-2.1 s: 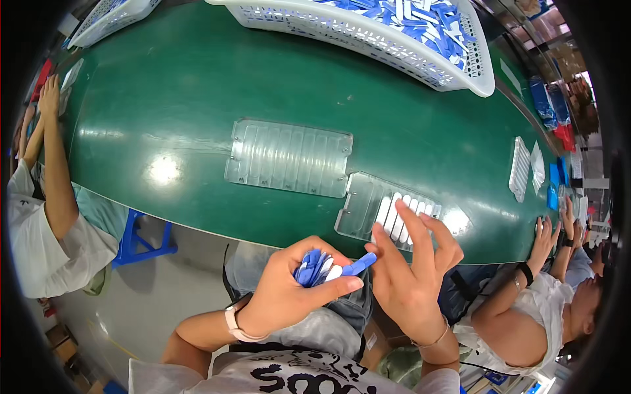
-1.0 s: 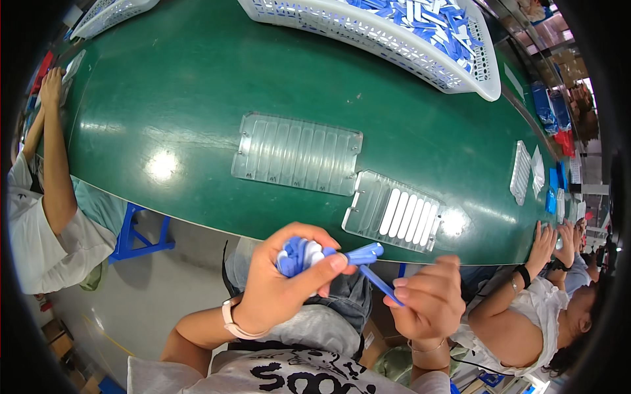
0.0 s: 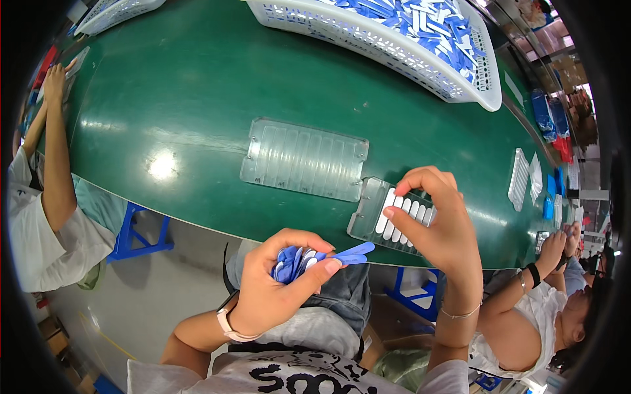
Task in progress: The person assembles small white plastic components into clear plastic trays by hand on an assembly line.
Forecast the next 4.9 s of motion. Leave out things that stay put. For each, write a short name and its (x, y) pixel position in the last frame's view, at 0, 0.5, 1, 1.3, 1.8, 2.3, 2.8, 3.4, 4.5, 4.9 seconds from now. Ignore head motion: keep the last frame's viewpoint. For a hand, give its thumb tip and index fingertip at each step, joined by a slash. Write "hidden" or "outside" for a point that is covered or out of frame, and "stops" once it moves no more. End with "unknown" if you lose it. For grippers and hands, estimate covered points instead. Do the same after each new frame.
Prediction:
clear plastic slotted tray: (394, 217) (394, 217) (394, 217) (394, 217) (434, 208) (457, 218) stops
clear plastic slotted tray: (306, 160) (306, 160) (306, 160) (306, 160) (306, 160) (314, 165) (377, 202) stops
bunch of blue and white strips: (298, 264) (301, 267) (295, 263) (293, 263) (286, 268) (256, 262) (314, 259) (332, 260) (329, 260) (335, 257)
blue and white strip: (385, 211) (385, 211) (385, 211) (385, 211) (424, 204) hidden hidden hidden hidden hidden
blue and white strip: hidden hidden hidden hidden hidden (305, 253) (373, 259) (416, 205) stops
left hand: (334, 266)/(328, 247) (338, 268)/(330, 254) (332, 264)/(325, 251) (331, 263)/(322, 250) (322, 266)/(309, 253) (294, 254)/(284, 241) (351, 265)/(345, 245) (356, 262)/(369, 228) (366, 270)/(366, 247) (369, 271)/(370, 255)
right hand: (394, 213)/(404, 197) (395, 232)/(409, 201) (388, 234)/(390, 220) (370, 244)/(383, 204) (442, 249)/(466, 193) (330, 199)/(329, 133) (391, 262)/(386, 234) (407, 246)/(412, 230) (386, 302)/(404, 277) (404, 286)/(410, 278)

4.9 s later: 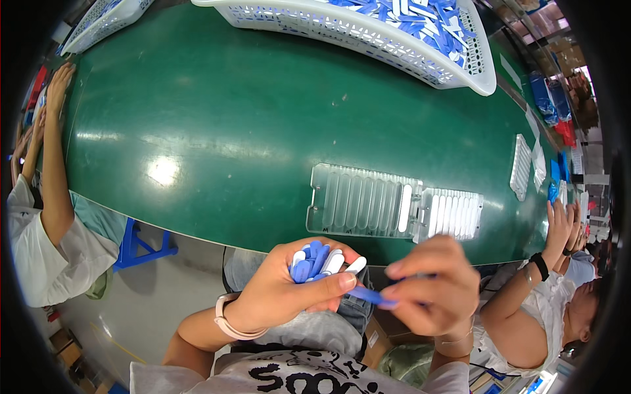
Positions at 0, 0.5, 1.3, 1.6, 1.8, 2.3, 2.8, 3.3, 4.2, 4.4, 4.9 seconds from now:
bunch of blue and white strips: (317, 263) (309, 271) (307, 279) (314, 284) (311, 277) (314, 276) (306, 262) (313, 274) (295, 270) (301, 279) (277, 257)
blue and white strip: (373, 296) (398, 206) (392, 209) stops
blue and white strip: hidden hidden (404, 196) (386, 197) (383, 206) stops
blue and white strip: hidden hidden hidden hidden hidden (360, 271) (375, 205) (372, 210) stops
blue and white strip: hidden hidden hidden hidden hidden hidden (341, 248) (363, 268) (364, 205) (358, 207) (358, 207)
blue and white strip: hidden hidden hidden hidden hidden hidden hidden hidden (335, 261) (341, 268) (352, 249)
left hand: (352, 277)/(356, 259) (333, 257)/(364, 258) (323, 278)/(346, 256) (334, 296)/(361, 258) (339, 286)/(350, 262) (350, 289)/(355, 264) (334, 268)/(338, 253) (345, 283)/(347, 290) (323, 274)/(327, 266) (330, 287)/(324, 267) (308, 263)/(313, 244)
right hand: (391, 293)/(396, 285) (405, 201)/(422, 173) (422, 188)/(422, 185) (393, 195)/(397, 177) (387, 208)/(393, 170) (382, 264)/(382, 258) (384, 248)/(377, 228) (359, 276)/(357, 253) (369, 200)/(379, 170) (367, 219)/(369, 189) (366, 260)/(368, 249)

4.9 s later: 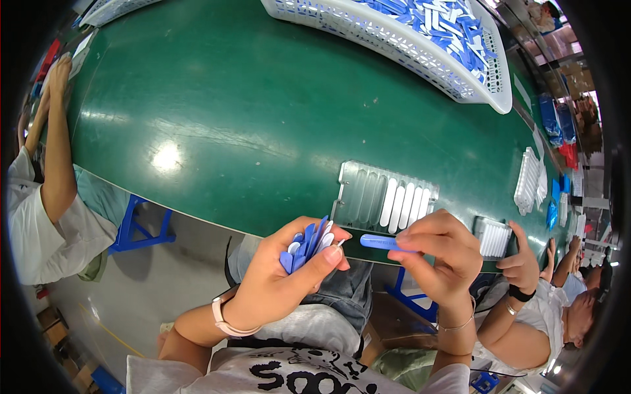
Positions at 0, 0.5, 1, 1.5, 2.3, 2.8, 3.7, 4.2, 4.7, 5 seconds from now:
clear plastic slotted tray: (385, 199) (385, 199) (385, 199) (385, 199) (385, 199) (393, 203) (353, 174) stops
clear plastic slotted tray: hidden hidden hidden hidden hidden hidden (546, 185) (507, 184) (453, 186) (454, 188)
clear plastic slotted tray: hidden hidden hidden hidden hidden hidden (545, 187) (517, 188) (529, 217) (529, 217)
bunch of blue and white strips: (307, 247) (318, 259) (311, 246) (325, 258) (301, 249) (299, 247) (269, 216) (278, 213) (324, 264) (353, 267)
blue and white strip: (385, 242) (380, 194) (379, 201) hidden hidden hidden hidden hidden hidden hidden
blue and white strip: hidden (358, 258) (361, 266) (375, 198) (374, 193) hidden hidden hidden hidden hidden
left hand: (340, 254)/(343, 236) (349, 267)/(349, 245) (344, 258)/(346, 246) (343, 268)/(363, 248) (324, 251)/(339, 246) (319, 244)/(322, 228) (289, 214)/(294, 206) (298, 205)/(300, 200) (334, 250)/(340, 237) (365, 263)/(372, 248)
right hand: (391, 254)/(397, 244) (389, 194)/(395, 168) (375, 271)/(369, 254) (382, 183)/(394, 155) (361, 241)/(372, 227) (383, 246)/(399, 214) (439, 184)/(465, 158) (471, 193)/(514, 190) (489, 185)/(469, 162) (469, 173)/(447, 161)

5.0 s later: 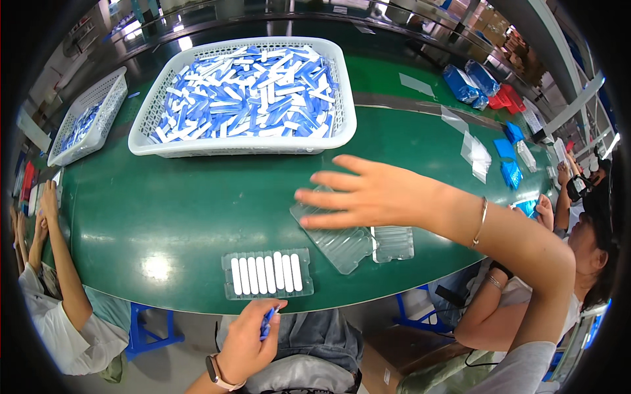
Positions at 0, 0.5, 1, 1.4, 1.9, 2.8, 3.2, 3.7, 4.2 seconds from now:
clear plastic slotted tray: (333, 232) (323, 244) (330, 268) (329, 282) stops
clear plastic slotted tray: (392, 238) (392, 238) (385, 211) (323, 233) stops
bunch of blue and white strips: (267, 322) (250, 310) (305, 327) (311, 335) (298, 308) (323, 347) (304, 329) (302, 325) (293, 316)
blue and white strip: hidden hidden hidden hidden hidden hidden (370, 352) (378, 307) (359, 279)
left hand: (277, 317)/(278, 304) (255, 306)/(255, 294) (298, 332)/(307, 315) (321, 335)/(324, 318) (307, 294)/(319, 289) (334, 344)/(342, 342) (327, 331)/(324, 326) (322, 327)/(321, 321) (299, 309)/(315, 303)
right hand: (349, 210)/(311, 215) (347, 253)/(329, 220) (414, 209)/(382, 195) (351, 252)/(335, 216) (320, 354)/(303, 344) (345, 373)/(334, 373) (358, 351)/(357, 361) (374, 311)/(370, 304) (362, 279)/(367, 247)

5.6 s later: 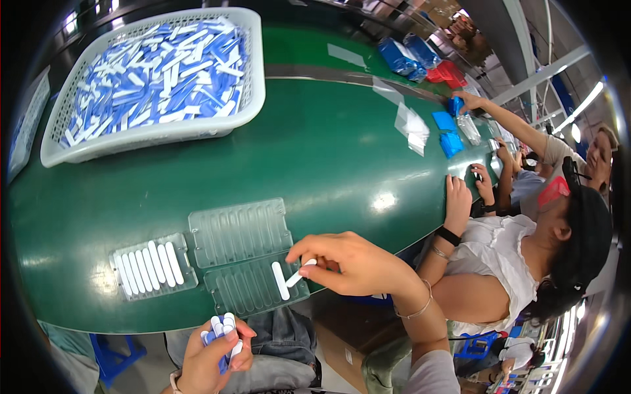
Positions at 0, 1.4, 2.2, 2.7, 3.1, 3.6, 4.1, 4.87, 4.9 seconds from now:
bunch of blue and white strips: (221, 337) (208, 318) (215, 329) (223, 340) (207, 333) (208, 331) stops
blue and white strip: hidden hidden (240, 317) (244, 320) (285, 316) (277, 277) (270, 279) (259, 282) (259, 282)
left hand: (233, 333)/(244, 336) (228, 316)/(230, 325) (230, 324)/(234, 320) (234, 330)/(220, 318) (224, 330)/(216, 321) (223, 329)/(226, 319) (227, 330)/(235, 318) stops
right hand: (306, 265)/(305, 263) (271, 317)/(267, 304) (284, 274)/(289, 267) (265, 335)/(242, 303) (300, 324)/(287, 325) (276, 278)/(273, 276) (260, 304)/(250, 271) (275, 312)/(267, 299) (274, 310)/(266, 296)

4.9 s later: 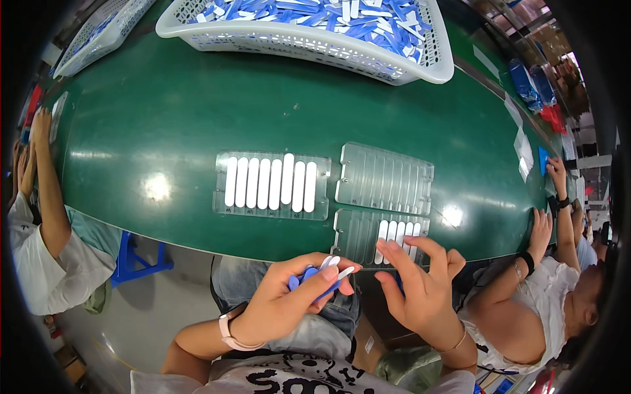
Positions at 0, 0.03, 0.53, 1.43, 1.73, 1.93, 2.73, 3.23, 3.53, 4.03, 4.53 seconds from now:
bunch of blue and white strips: (317, 277) (317, 276) (324, 294) (287, 264) (280, 261) (287, 267) (304, 280) (311, 273) (304, 277) (316, 267) (335, 263)
blue and white strip: hidden hidden hidden (371, 255) (363, 247) (366, 238) (362, 240) (362, 240) hidden hidden hidden
left hand: (338, 284)/(350, 270) (335, 284)/(349, 270) (350, 296)/(363, 267) (314, 260)/(330, 245) (303, 260)/(314, 238) (314, 264)/(329, 250) (334, 275)/(332, 282) (339, 271)/(351, 279) (325, 288)/(344, 265) (347, 273)/(350, 266) (368, 262)/(368, 256)
right hand: (382, 275)/(388, 258) (383, 273)/(389, 255) (352, 286)/(359, 274) (383, 254)/(386, 248) (366, 237)/(379, 206) (367, 236)/(387, 205) (348, 288)/(351, 277) (391, 271)/(393, 256) (375, 227)/(380, 216) (361, 280)/(352, 265) (398, 257)/(395, 244)

